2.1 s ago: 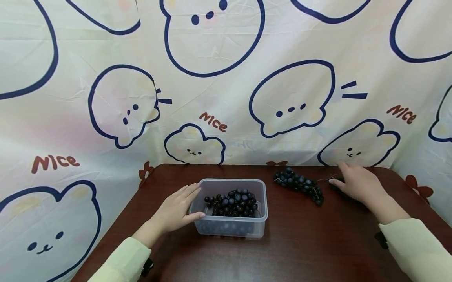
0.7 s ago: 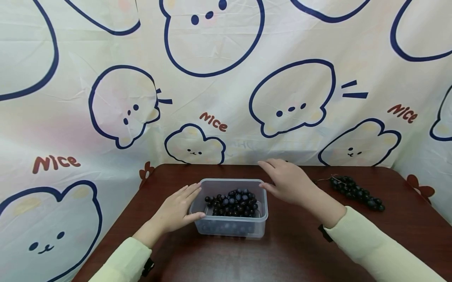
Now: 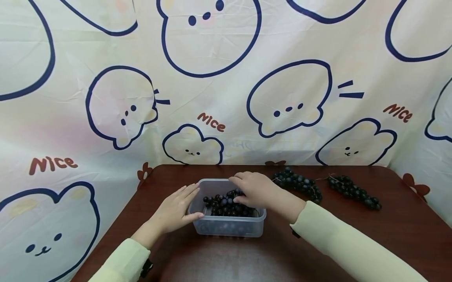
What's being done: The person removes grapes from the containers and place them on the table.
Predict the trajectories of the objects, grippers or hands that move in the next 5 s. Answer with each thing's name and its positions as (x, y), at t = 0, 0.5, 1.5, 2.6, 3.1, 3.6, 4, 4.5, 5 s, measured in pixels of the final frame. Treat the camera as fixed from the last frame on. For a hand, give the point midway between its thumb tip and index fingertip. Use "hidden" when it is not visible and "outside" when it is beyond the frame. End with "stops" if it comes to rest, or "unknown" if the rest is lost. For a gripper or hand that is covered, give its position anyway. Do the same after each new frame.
right hand: (227, 191) (224, 198) (223, 201) (223, 201) (225, 203) (225, 200) (226, 197) stops

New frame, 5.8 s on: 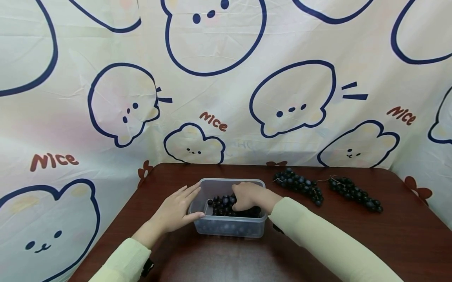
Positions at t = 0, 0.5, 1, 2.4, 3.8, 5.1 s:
dark purple grape bunch: (230, 201) (230, 201) (230, 202) (228, 201) (228, 186) (247, 169)
right hand: (227, 198) (231, 207) (232, 208) (223, 200) (222, 183) (240, 170)

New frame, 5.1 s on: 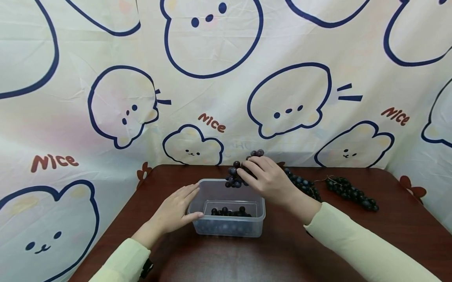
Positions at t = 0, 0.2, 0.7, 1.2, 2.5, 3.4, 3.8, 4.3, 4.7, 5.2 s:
dark purple grape bunch: (245, 168) (252, 166) (269, 160) (284, 164) (292, 184) (291, 197) (291, 200) (290, 204) (289, 206) (291, 209)
right hand: (238, 169) (244, 168) (263, 162) (281, 164) (294, 186) (294, 195) (294, 201) (290, 211) (288, 215) (286, 223)

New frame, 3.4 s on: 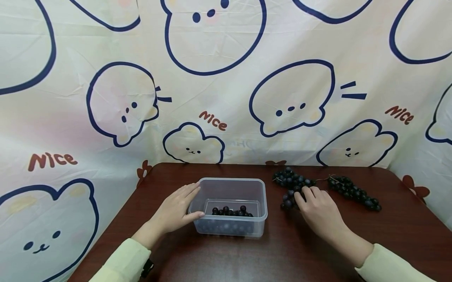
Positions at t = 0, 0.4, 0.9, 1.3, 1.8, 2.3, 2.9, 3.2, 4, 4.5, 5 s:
dark purple grape bunch: (299, 200) (298, 203) (298, 207) (297, 209) (298, 211) stops
right hand: (297, 195) (297, 201) (292, 211) (290, 215) (288, 222) (287, 226) (286, 220) (285, 210) (260, 193) (237, 196) (221, 200)

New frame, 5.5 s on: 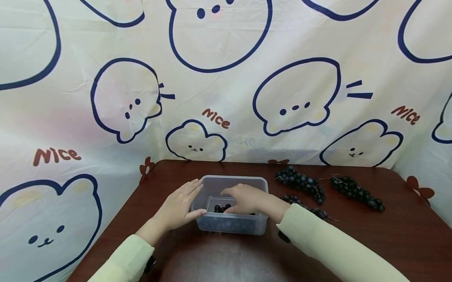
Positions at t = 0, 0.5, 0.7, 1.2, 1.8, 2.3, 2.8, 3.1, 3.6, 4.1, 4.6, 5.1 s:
dark purple grape bunch: (233, 214) (233, 214) (233, 214) (232, 214) (231, 214) (230, 213) (230, 210) (230, 208) (228, 202) (230, 198) (231, 196) (232, 192)
right hand: (218, 205) (216, 212) (217, 213) (217, 215) (219, 215) (217, 213) (217, 209) (219, 208) (220, 201) (222, 199) (220, 193) (220, 191)

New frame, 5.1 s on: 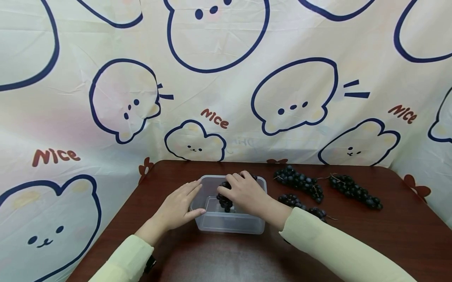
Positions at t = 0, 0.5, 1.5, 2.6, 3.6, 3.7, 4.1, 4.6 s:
dark purple grape bunch: (231, 192) (234, 185) (251, 173) (293, 164) (342, 169) (343, 169) (355, 177) (365, 185)
right hand: (219, 190) (221, 184) (241, 169) (286, 156) (334, 162) (335, 163) (348, 170) (357, 180)

